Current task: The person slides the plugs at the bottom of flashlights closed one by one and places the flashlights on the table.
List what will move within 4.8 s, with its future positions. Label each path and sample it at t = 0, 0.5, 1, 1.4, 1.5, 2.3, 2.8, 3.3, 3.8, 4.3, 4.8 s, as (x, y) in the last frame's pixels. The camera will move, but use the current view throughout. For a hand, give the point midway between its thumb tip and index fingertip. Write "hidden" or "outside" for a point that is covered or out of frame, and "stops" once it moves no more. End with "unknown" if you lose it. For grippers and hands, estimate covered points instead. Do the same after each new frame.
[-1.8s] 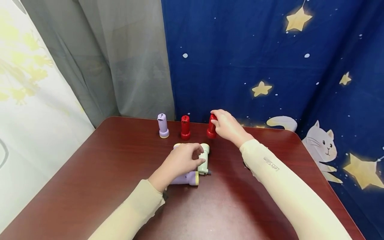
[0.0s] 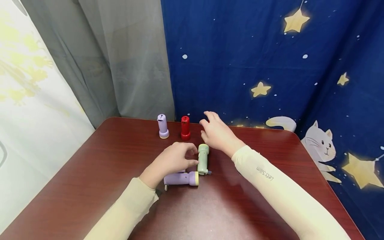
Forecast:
purple flashlight: (181, 179) (181, 179) (181, 179) (181, 179) (181, 179) (189, 161) (197, 146) (201, 156) (202, 146) (207, 152) (204, 156)
left hand: (193, 159) (185, 149) (184, 146) (184, 147) (184, 147) (176, 137) (181, 138) (201, 152) (204, 148) (202, 147) (198, 148)
right hand: (198, 128) (189, 150) (185, 173) (186, 182) (186, 183) (192, 165) (203, 152) (206, 157) (216, 139) (204, 145) (202, 148)

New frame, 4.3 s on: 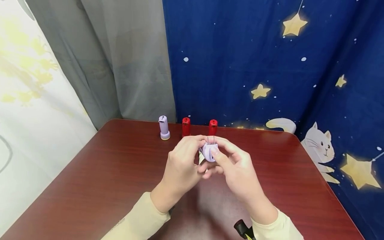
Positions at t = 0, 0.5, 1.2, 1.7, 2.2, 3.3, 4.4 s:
purple flashlight: (208, 151) (207, 154) (207, 156) (207, 155) (205, 154) (205, 155) (211, 159)
left hand: (202, 147) (199, 149) (201, 151) (202, 153) (199, 153) (202, 154) (213, 162)
right hand: (205, 146) (203, 148) (203, 152) (202, 155) (200, 156) (200, 157) (212, 150)

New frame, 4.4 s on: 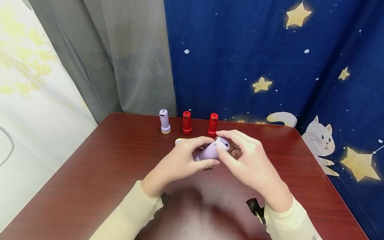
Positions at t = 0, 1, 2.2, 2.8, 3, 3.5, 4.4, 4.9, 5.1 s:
purple flashlight: (212, 151) (215, 152) (231, 117) (231, 120) (232, 122) stops
left hand: (214, 155) (213, 153) (193, 152) (184, 157) (185, 160) (185, 164) (182, 165) stops
right hand: (213, 143) (209, 147) (229, 113) (230, 114) (230, 116) (234, 118) (232, 117) (233, 115) (231, 112)

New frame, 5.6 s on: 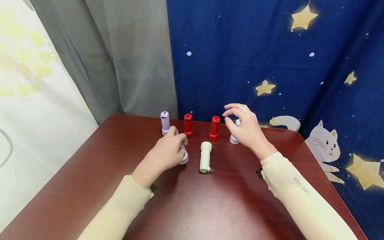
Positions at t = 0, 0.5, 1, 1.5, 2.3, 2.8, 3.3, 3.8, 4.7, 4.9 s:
purple flashlight: (182, 152) (199, 148) (204, 142) (209, 141) (207, 140) (209, 142) stops
left hand: (181, 148) (199, 148) (198, 136) (209, 146) (205, 140) stops
right hand: (222, 118) (194, 155) (197, 150) (204, 143) (211, 141) (207, 138) (208, 142) (209, 145) (208, 148) (208, 148)

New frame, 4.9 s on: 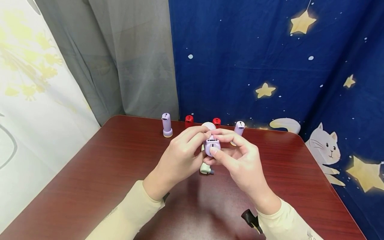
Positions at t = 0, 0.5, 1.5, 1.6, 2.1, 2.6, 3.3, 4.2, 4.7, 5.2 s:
purple flashlight: (211, 142) (212, 142) (212, 143) (212, 143) (212, 143) (211, 148) (208, 154) (212, 152) (219, 149) (261, 114)
left hand: (204, 140) (204, 140) (203, 142) (203, 142) (203, 143) (201, 148) (210, 151) (212, 152) (211, 153) (209, 163)
right hand: (208, 148) (207, 149) (208, 151) (208, 151) (208, 151) (202, 151) (211, 143) (213, 142) (221, 136) (263, 100)

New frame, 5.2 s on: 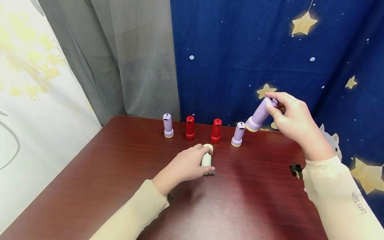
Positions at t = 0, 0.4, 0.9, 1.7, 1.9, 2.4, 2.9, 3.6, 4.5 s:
purple flashlight: (261, 115) (259, 123) (261, 134) (261, 137) stops
left hand: (210, 163) (209, 170) (206, 162) (198, 152) (197, 152) (195, 151) (192, 148) (182, 138) (177, 141)
right hand: (263, 100) (259, 110) (260, 124) (261, 127) (261, 127) (261, 127) (251, 124) (236, 135) (237, 147)

